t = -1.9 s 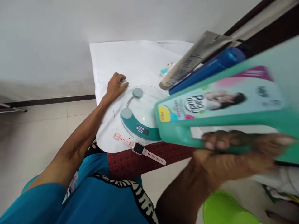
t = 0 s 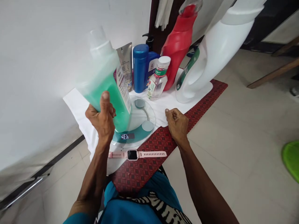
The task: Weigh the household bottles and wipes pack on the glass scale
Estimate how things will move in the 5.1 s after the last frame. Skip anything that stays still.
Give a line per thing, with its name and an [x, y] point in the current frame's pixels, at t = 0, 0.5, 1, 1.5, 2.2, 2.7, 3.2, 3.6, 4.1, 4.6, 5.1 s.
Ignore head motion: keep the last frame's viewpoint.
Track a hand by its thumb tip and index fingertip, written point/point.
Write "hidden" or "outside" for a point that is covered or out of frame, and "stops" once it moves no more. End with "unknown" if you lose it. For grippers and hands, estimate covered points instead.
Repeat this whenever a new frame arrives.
green translucent detergent bottle: [108, 87] [74, 72] [73, 71] stops
small clear plastic bottle: [158, 80] [158, 80] [158, 80] [158, 80] [158, 80] [158, 76] [130, 88] [124, 100] [124, 102] [119, 104] [92, 70]
pink smartwatch: [133, 155] [133, 155] [133, 155] [133, 155] [133, 155] [133, 155] [133, 155] [133, 155] [133, 155] [130, 163] [131, 161]
left hand: [107, 91]/[110, 113] [66, 63]/[69, 82] unknown
right hand: [165, 109]/[169, 120] [164, 107]/[168, 118] [163, 106]/[169, 117] [163, 107]/[168, 116] [165, 111]/[169, 118] [166, 111]/[169, 117] [165, 111]/[167, 114] [133, 162]/[138, 151] [132, 158]/[134, 149] [132, 163]/[130, 159] [126, 167]/[130, 162]

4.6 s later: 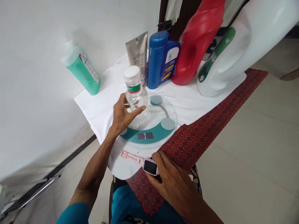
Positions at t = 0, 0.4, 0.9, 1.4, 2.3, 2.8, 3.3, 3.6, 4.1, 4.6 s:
small clear plastic bottle: [136, 98] [102, 67] [104, 64] [101, 61] stops
beige squeeze tube: [138, 53] [138, 53] [138, 53] [138, 53] [142, 51] [142, 51] [145, 53] [151, 87] [151, 97] [160, 93]
pink smartwatch: [150, 167] [152, 165] [168, 122] [180, 143] [140, 164] [144, 164] [147, 169] [150, 174] [156, 182] hidden
left hand: [146, 103]/[132, 96] [112, 73]/[101, 72] [117, 64]/[105, 64] [109, 77]/[104, 64] [146, 62]/[132, 65] [144, 62]/[137, 63] [146, 74]/[138, 73] [154, 99]/[142, 96] [142, 109]/[134, 93] [154, 104]/[145, 92]
right hand: [152, 167]/[150, 162] [147, 172]/[151, 166] [170, 128]/[152, 128] [185, 145]/[149, 142] [142, 166]/[142, 167] [144, 171]/[140, 164] unknown

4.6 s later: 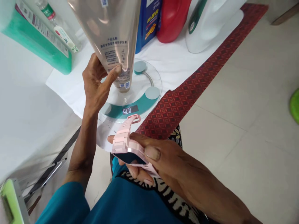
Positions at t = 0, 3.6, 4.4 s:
beige squeeze tube: [113, 40] hidden [84, 56]
blue plastic bottle: [149, 24] [149, 24] [110, 63]
pink smartwatch: hidden [115, 173] [133, 135]
left hand: [127, 70]/[116, 57] [31, 48]/[56, 39] [120, 81]/[102, 70]

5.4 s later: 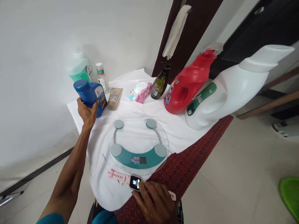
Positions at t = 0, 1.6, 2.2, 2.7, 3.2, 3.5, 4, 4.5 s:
beige squeeze tube: [114, 98] [111, 75] [117, 78] stops
blue plastic bottle: [93, 97] [96, 91] stops
pink wipes pack: [141, 92] [141, 92] [141, 92] [144, 88] [138, 95] [143, 134] [141, 140] [144, 134]
left hand: [97, 102]/[86, 98] [120, 88]/[109, 79] [131, 90]/[114, 77] [146, 93]/[136, 84] [135, 102]/[127, 94] [140, 141]/[131, 124] [126, 151]/[113, 129] [148, 140]/[137, 124]
right hand: [138, 188]/[137, 183] [183, 141]/[179, 148] [182, 141]/[180, 149] [183, 141]/[182, 149] [181, 141]/[181, 148] [179, 142]/[181, 149] [182, 146]/[183, 152] [134, 191]/[140, 177]

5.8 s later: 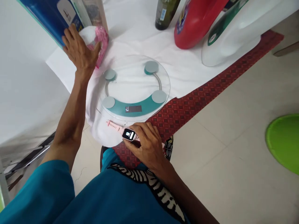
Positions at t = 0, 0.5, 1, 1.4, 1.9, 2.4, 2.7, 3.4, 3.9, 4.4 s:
pink wipes pack: [95, 44] [88, 45] stops
olive green pump bottle: [166, 14] [166, 14] [166, 14] [166, 14] outside outside outside [145, 47] [142, 41] [152, 33]
pink smartwatch: [129, 134] [156, 155] [174, 134] [124, 141] [127, 141] [131, 138] [132, 137] [119, 150] [136, 136] [134, 135]
right hand: [127, 134]/[128, 129] [141, 151]/[154, 127] [163, 136]/[178, 121] [119, 150]/[123, 141] [122, 145]/[125, 138] [125, 142]/[132, 138] [129, 138]/[133, 136] [119, 151]/[117, 137] [135, 137]/[134, 132] [131, 139]/[134, 132]

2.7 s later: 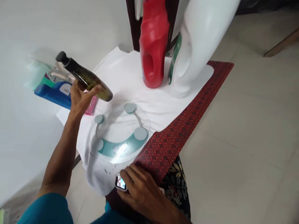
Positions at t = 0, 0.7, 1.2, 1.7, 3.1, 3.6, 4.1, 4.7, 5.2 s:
olive green pump bottle: [88, 79] [100, 116] [99, 115] [101, 112] [89, 68] [85, 64] [86, 70] stops
red detergent bottle: [153, 45] [153, 45] [153, 45] [153, 45] [153, 45] [153, 45] [154, 37] [114, 53] [91, 111]
pink smartwatch: [121, 182] [93, 206] [127, 180] [125, 177] [116, 172] stops
left hand: [102, 85]/[92, 82] [117, 126]/[106, 110] [118, 129]/[106, 108] [117, 132]/[103, 109] [102, 71]/[89, 70] [104, 61]/[83, 60] [170, 33]/[160, 56] [95, 51]/[100, 81] [63, 127]/[75, 137]
right hand: [118, 183]/[120, 181] [93, 208]/[90, 192] [126, 181]/[123, 175] [124, 183]/[124, 174] [123, 177]/[122, 168] [158, 139]/[157, 144] [158, 122]/[158, 132] [158, 123]/[159, 133] [157, 123]/[160, 135]

